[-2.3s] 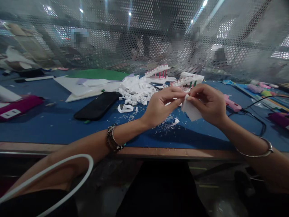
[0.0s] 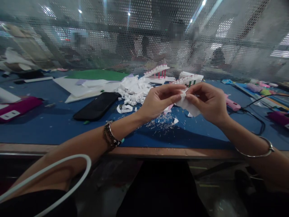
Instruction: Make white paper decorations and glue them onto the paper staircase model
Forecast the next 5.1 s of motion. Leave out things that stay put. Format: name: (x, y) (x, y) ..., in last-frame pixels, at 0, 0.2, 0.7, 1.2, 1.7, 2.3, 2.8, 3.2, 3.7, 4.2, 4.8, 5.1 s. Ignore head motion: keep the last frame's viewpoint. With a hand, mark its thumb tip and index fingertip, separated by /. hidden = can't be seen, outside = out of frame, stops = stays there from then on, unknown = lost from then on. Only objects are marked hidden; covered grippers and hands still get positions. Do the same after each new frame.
left hand: (183, 98)/(186, 89) (184, 97)/(184, 95) (184, 101)/(185, 100) (185, 99)/(182, 102) (185, 105)/(182, 106) (182, 101)/(186, 101) (183, 100)/(184, 96) (185, 104)/(188, 98) (187, 100)/(184, 98) (187, 98)/(184, 98) (184, 96)/(179, 99) (186, 98)/(179, 101)
right hand: (186, 96)/(187, 97) (185, 97)/(187, 97) (184, 98)/(187, 100) (187, 102)/(180, 101) (184, 103)/(187, 103) (188, 99)/(190, 101) (188, 101)/(190, 104) (188, 103)/(187, 105) (190, 100)/(192, 103) (188, 98)/(191, 101) (189, 101)/(185, 97) (190, 101)/(185, 100)

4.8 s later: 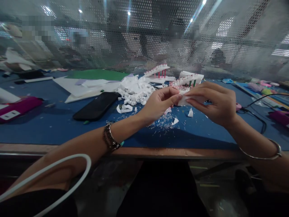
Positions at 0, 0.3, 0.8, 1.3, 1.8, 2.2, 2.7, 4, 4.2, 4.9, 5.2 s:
left hand: (184, 96)/(179, 99) (186, 98)/(179, 101) (185, 99)/(186, 99) (186, 102)/(191, 96) (186, 98)/(188, 95) (186, 96)/(187, 100) (184, 99)/(184, 100) (185, 99)/(181, 101) (185, 99)/(182, 103) (183, 99)/(189, 94) (183, 98)/(190, 91)
right hand: (189, 101)/(184, 97) (190, 101)/(184, 100) (186, 99)/(188, 100) (188, 99)/(190, 100) (189, 98)/(190, 101) (188, 98)/(191, 102) (188, 99)/(189, 101) (187, 105)/(180, 101) (188, 103)/(184, 102) (189, 97)/(188, 98) (188, 97)/(188, 97)

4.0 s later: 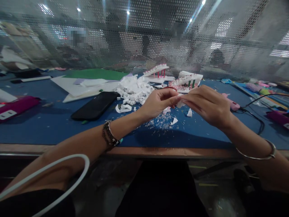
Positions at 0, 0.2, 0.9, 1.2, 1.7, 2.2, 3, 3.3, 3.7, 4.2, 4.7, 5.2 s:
left hand: (184, 98)/(180, 101) (184, 99)/(181, 103) (182, 99)/(188, 93) (182, 98)/(189, 90) (182, 95)/(182, 93) (185, 98)/(185, 94) (183, 97)/(181, 95) (184, 98)/(182, 96) (184, 99)/(183, 96) (183, 97)/(181, 94) (181, 98)/(180, 95) (183, 100)/(182, 96)
right hand: (186, 104)/(180, 101) (187, 103)/(183, 102) (188, 97)/(187, 98) (187, 97)/(187, 97) (186, 99)/(188, 100) (185, 100)/(188, 98) (186, 103)/(179, 100) (188, 104)/(181, 100) (187, 102)/(183, 101) (188, 97)/(183, 94) (186, 100)/(186, 102) (186, 99)/(186, 102)

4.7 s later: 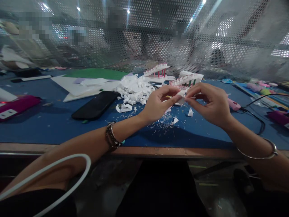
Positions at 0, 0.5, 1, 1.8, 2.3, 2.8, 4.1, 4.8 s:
left hand: (181, 98)/(180, 95) (184, 99)/(183, 96) (183, 98)/(181, 95) (183, 97)/(181, 95) (185, 98)/(185, 94) (185, 98)/(186, 90) (182, 101)/(184, 96) (180, 101)/(181, 98)
right hand: (186, 100)/(187, 101) (186, 98)/(187, 102) (186, 103)/(182, 98) (187, 103)/(180, 99) (186, 100)/(186, 99) (187, 100)/(191, 103) (183, 98)/(186, 99) (208, 81)/(209, 85)

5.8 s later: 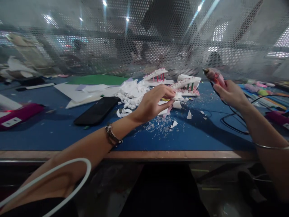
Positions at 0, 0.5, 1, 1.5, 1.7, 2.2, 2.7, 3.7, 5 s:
white paper piece: (178, 96) (179, 98) (179, 97) (179, 97) (178, 97) (182, 100) (184, 102) (185, 108) (185, 112)
pink hot glue gun: (212, 92) (205, 81) (202, 83) (201, 84) (201, 84) (211, 101) hidden hidden (224, 105)
left hand: (174, 101)/(174, 99) (175, 105)/(175, 103) (175, 105)/(175, 104) (174, 105)/(175, 104) (174, 104)/(175, 103) (176, 108)/(177, 106) (179, 107)/(179, 105) (183, 112)/(183, 109) (181, 114)/(186, 108)

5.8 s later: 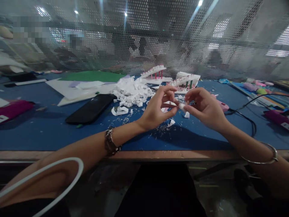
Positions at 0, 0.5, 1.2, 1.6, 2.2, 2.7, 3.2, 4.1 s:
white paper piece: (182, 107) (191, 100) (186, 103) (185, 104) (178, 108) (179, 110) (178, 110) (179, 114)
left hand: (177, 109)/(177, 92) (178, 109)/(179, 92) (169, 97)/(177, 87) (173, 102)/(180, 97) (183, 113)/(176, 119) (179, 114)/(176, 120) (179, 115)/(176, 122) (178, 117)/(172, 123)
right hand: (184, 108)/(187, 98) (193, 97)/(193, 95) (187, 100)/(188, 98) (186, 102)/(186, 100) (180, 108)/(181, 106) (182, 106)/(180, 110) (181, 110)/(181, 111) (180, 113)/(176, 110)

